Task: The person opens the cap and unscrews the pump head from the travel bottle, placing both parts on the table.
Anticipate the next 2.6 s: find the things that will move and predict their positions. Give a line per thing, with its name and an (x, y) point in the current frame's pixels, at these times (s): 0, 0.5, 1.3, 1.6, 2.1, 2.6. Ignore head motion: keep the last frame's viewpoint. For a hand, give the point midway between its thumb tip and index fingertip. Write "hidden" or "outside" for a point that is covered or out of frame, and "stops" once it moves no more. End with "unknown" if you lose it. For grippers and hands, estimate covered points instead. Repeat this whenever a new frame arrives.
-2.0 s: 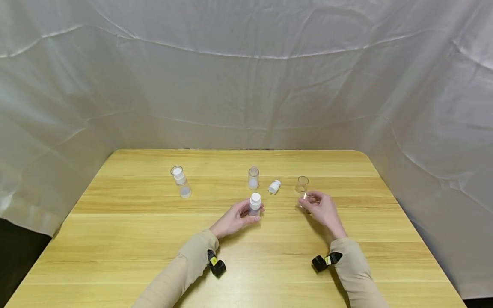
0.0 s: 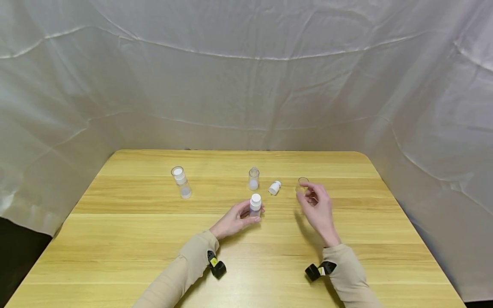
clear plastic cap: (312, 208) (322, 213) stops
right hand: (299, 190) (272, 198) (268, 204) (265, 207) (264, 211) (262, 212)

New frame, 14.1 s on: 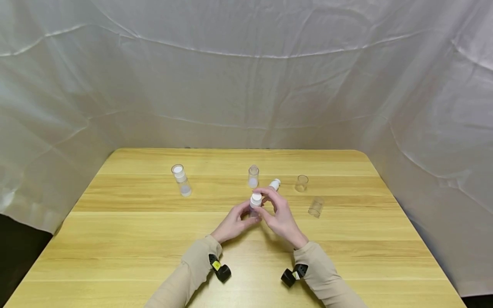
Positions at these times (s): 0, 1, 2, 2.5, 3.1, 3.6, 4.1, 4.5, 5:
white pump head: (257, 199) (268, 198) (273, 199) (278, 203) stops
right hand: (255, 200) (269, 197) (273, 197) (278, 203) (279, 204) (279, 202) (282, 196) stops

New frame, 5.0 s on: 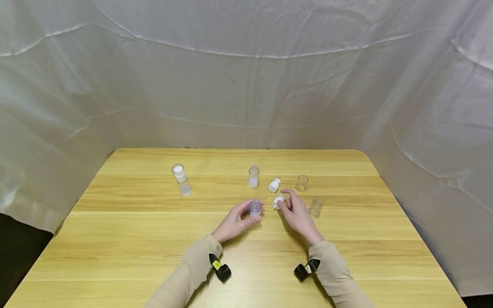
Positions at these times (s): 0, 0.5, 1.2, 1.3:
clear travel bottle body: (255, 209) (253, 193) stops
left hand: (263, 210) (261, 194) (255, 193) (251, 192)

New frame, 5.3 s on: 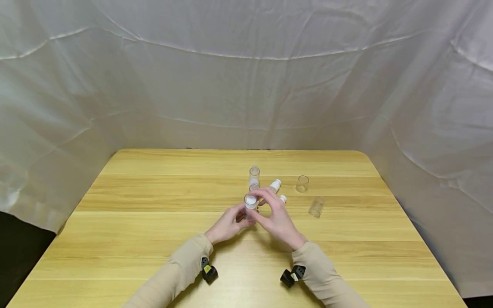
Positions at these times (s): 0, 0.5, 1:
clear plastic cap: (250, 202) (251, 201) (260, 192)
right hand: (249, 203) (250, 202) (260, 195)

